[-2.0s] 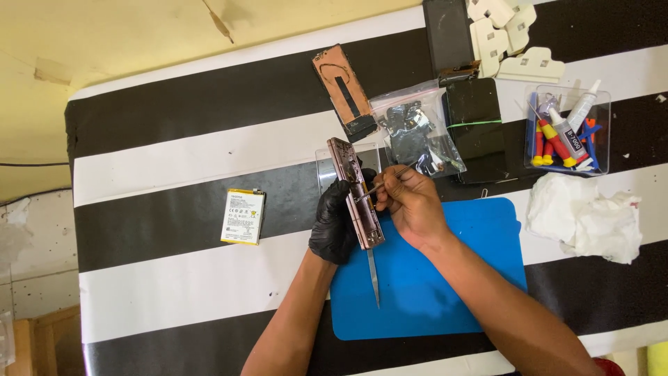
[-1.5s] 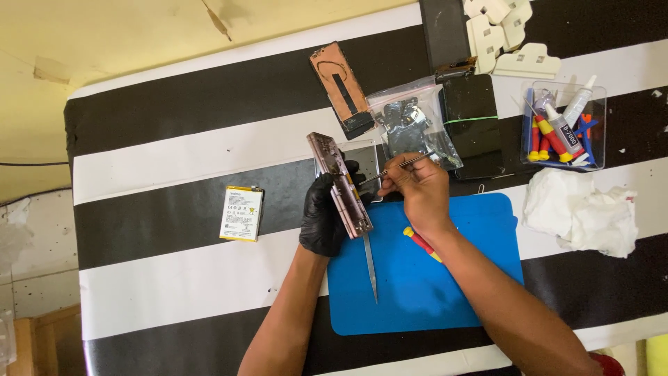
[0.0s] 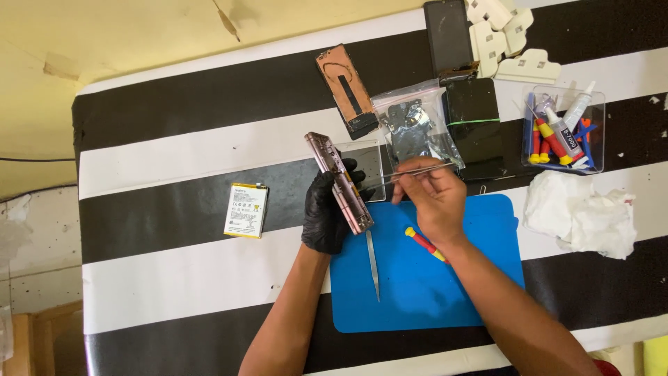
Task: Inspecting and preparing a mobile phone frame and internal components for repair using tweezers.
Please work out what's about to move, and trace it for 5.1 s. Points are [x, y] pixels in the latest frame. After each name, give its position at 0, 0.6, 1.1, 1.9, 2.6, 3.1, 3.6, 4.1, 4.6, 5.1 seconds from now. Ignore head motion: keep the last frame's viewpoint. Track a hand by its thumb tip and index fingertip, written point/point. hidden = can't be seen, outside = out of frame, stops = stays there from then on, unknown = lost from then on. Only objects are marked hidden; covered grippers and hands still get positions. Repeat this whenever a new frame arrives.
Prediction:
pink phone frame: [339, 183] [355, 185] [353, 186] [327, 181] [328, 180] [329, 180] [328, 180] [329, 182] [348, 183] [348, 180]
dark metal tweezers: [411, 171] [389, 177] [385, 177] [394, 167] [397, 172] [391, 174] [391, 171] [400, 170] [385, 177] [380, 184]
left hand: [330, 170]/[348, 159] [354, 175]/[364, 167] [350, 170]/[360, 165] [317, 162]/[340, 155] [318, 155]/[346, 156] [316, 155]/[342, 155] [313, 158]/[340, 155] [317, 166]/[340, 155] [337, 161]/[357, 164] [338, 166]/[371, 177]
right hand: [400, 174]/[396, 168] [384, 176]/[381, 177] [391, 166]/[388, 172] [386, 166]/[383, 165] [385, 170]/[381, 166] [383, 173]/[380, 169] [385, 170]/[382, 165] [394, 168]/[392, 166] [385, 181]/[380, 174] [377, 183]/[380, 184]

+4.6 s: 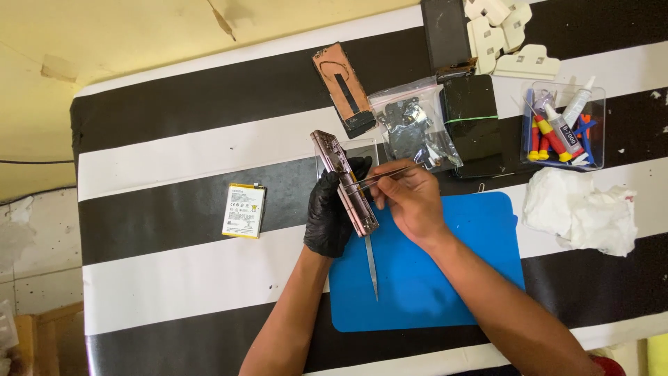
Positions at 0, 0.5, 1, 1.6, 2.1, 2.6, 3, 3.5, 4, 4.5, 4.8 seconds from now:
pink phone frame: [344, 183] [345, 180] [349, 181] [349, 184] [327, 180] [316, 178] [319, 179] [319, 179] [320, 179] [316, 178] [312, 178]
dark metal tweezers: [382, 176] [377, 183] [382, 182] [386, 183] [398, 175] [392, 180] [393, 174] [395, 176] [399, 181] [394, 171] [401, 171]
left hand: [333, 160]/[354, 163] [335, 165]/[368, 176] [334, 168]/[373, 180] [338, 175]/[370, 176] [305, 152]/[340, 148] [295, 162]/[323, 148] [301, 166]/[327, 156] [297, 158]/[326, 148] [300, 158]/[329, 147] [300, 152]/[332, 145] [293, 167]/[322, 144]
right hand: [381, 180]/[377, 173] [374, 182]/[377, 183] [375, 182]/[382, 186] [379, 182]/[385, 187] [386, 170]/[391, 177] [380, 179]/[382, 176] [385, 176]/[386, 172] [382, 175]/[384, 173] [383, 174]/[385, 170] stops

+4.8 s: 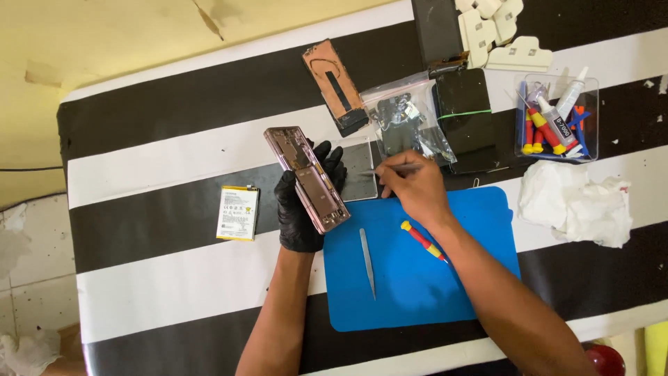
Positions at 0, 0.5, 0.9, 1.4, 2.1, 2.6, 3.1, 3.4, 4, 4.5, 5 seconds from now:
pink phone frame: [306, 180] [308, 182] [336, 181] [350, 187] [352, 190] [353, 190] [352, 188] [332, 183] [318, 180] stops
dark metal tweezers: [395, 169] [389, 172] [383, 183] [373, 187] [375, 184] [376, 186] [377, 184] [404, 165] [395, 168] [392, 163] [398, 175]
left hand: [286, 169]/[315, 144] [297, 156]/[324, 148] [318, 154]/[347, 148] [329, 161]/[372, 162] [332, 161]/[376, 163] [334, 162]/[374, 166] [336, 166]/[364, 170] [310, 146]/[342, 154] [302, 152]/[335, 152] [299, 150]/[332, 147] [303, 146]/[329, 144]
right hand: [381, 171]/[383, 167] [380, 175]/[381, 168] [377, 189]/[375, 181] [373, 189]/[370, 182] [379, 182]/[373, 178] [377, 183]/[372, 182] [381, 179]/[374, 182] [395, 160]/[389, 163] [380, 165]/[378, 158] stops

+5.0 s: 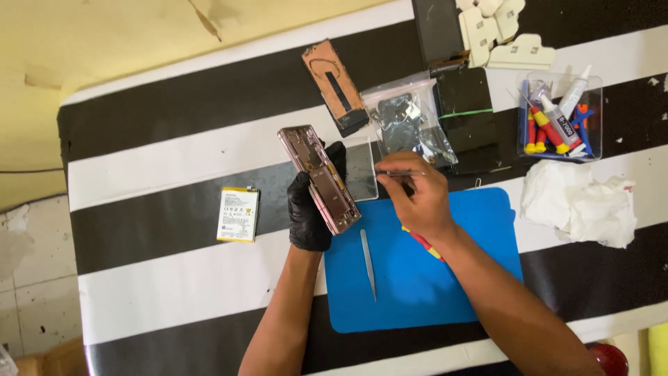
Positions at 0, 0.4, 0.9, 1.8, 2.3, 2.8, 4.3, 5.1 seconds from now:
pink phone frame: [319, 180] [320, 178] [320, 178] [345, 183] [348, 184] [315, 176] [334, 185] [321, 179]
dark metal tweezers: [399, 173] [392, 160] [394, 161] [372, 174] [376, 175] [411, 149] [402, 151] [401, 154]
left hand: [303, 144]/[329, 142] [303, 145]/[332, 144] [302, 149]/[336, 145] [327, 155]/[364, 152] [332, 154]/[364, 154] [294, 144]/[328, 138] [343, 177]/[353, 168] [314, 156]/[337, 162]
right hand: [380, 166]/[378, 159] [381, 160]/[382, 154] [386, 160]/[386, 154] [375, 172]/[374, 168] [378, 170]/[377, 170] [396, 147]/[398, 148] [388, 156]/[388, 151] [387, 159]/[389, 154]

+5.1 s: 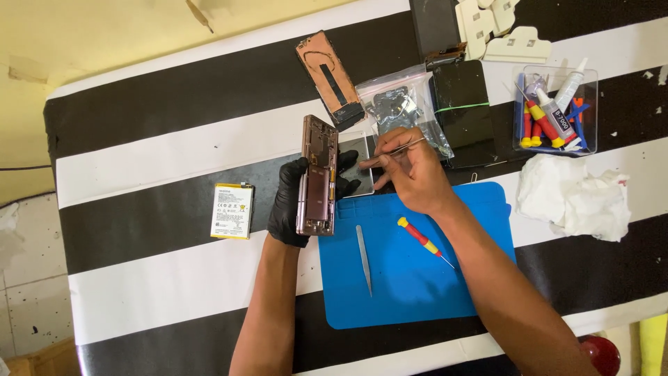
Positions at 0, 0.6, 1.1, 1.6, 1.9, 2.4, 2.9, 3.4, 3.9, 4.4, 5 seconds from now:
pink phone frame: [317, 176] [327, 182] [327, 183] [304, 172] [303, 185] stops
dark metal tweezers: [398, 150] [396, 153] [398, 150] [495, 114] [479, 151] [457, 155] [514, 166] [499, 160] [479, 116] [472, 163] [434, 160]
left hand: [310, 153]/[333, 159] [328, 170]/[343, 158] [341, 166]/[342, 147] [284, 164]/[325, 137] [277, 178]/[316, 142] [282, 168]/[320, 143] [275, 180]/[314, 146] [266, 170]/[311, 143] [269, 161]/[312, 142] [274, 171]/[316, 150] [272, 157]/[323, 145]
right hand: [384, 155]/[386, 150] [380, 158]/[386, 151] [386, 156]/[392, 148] [482, 112]/[492, 97] [468, 152]/[477, 141] [435, 153]/[446, 149] [496, 170]/[511, 162] [483, 159]/[492, 155] [455, 125]/[464, 119] [458, 164]/[467, 158] [416, 157]/[421, 156]

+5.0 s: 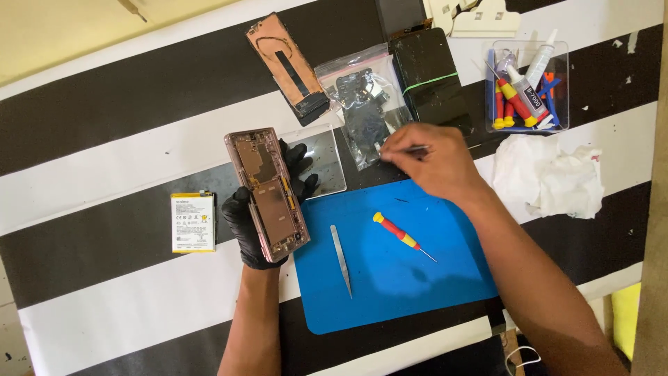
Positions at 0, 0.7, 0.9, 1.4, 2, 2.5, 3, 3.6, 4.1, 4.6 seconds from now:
pink phone frame: [266, 193] [262, 193] [262, 191] [264, 191] [261, 193] [240, 192] [248, 190] [249, 191] stops
dark metal tweezers: [405, 151] [406, 169] [409, 157] [421, 141] [414, 139] [382, 167] [446, 163] [390, 168] [407, 160] [413, 142]
clear zip bag of parts: [366, 107] [366, 107] [365, 104] [363, 98] [365, 95] [365, 98] [365, 98] [365, 98] [364, 97] [359, 86]
left hand: [225, 165]/[285, 144] [226, 171]/[275, 142] [225, 172]/[272, 142] [223, 170]/[275, 143] [222, 167]/[277, 141] [196, 174]/[247, 139] [207, 187]/[252, 141] [206, 166]/[255, 139] [214, 165]/[264, 140] [211, 179]/[262, 140]
right hand: [386, 150]/[390, 148] [384, 173]/[390, 170] [386, 163]/[393, 159] [393, 132]/[400, 141] [390, 127]/[400, 136] [364, 162]/[373, 163] [427, 163]/[437, 167] [371, 174]/[379, 169] [397, 159]/[402, 162] [401, 140]/[406, 144]

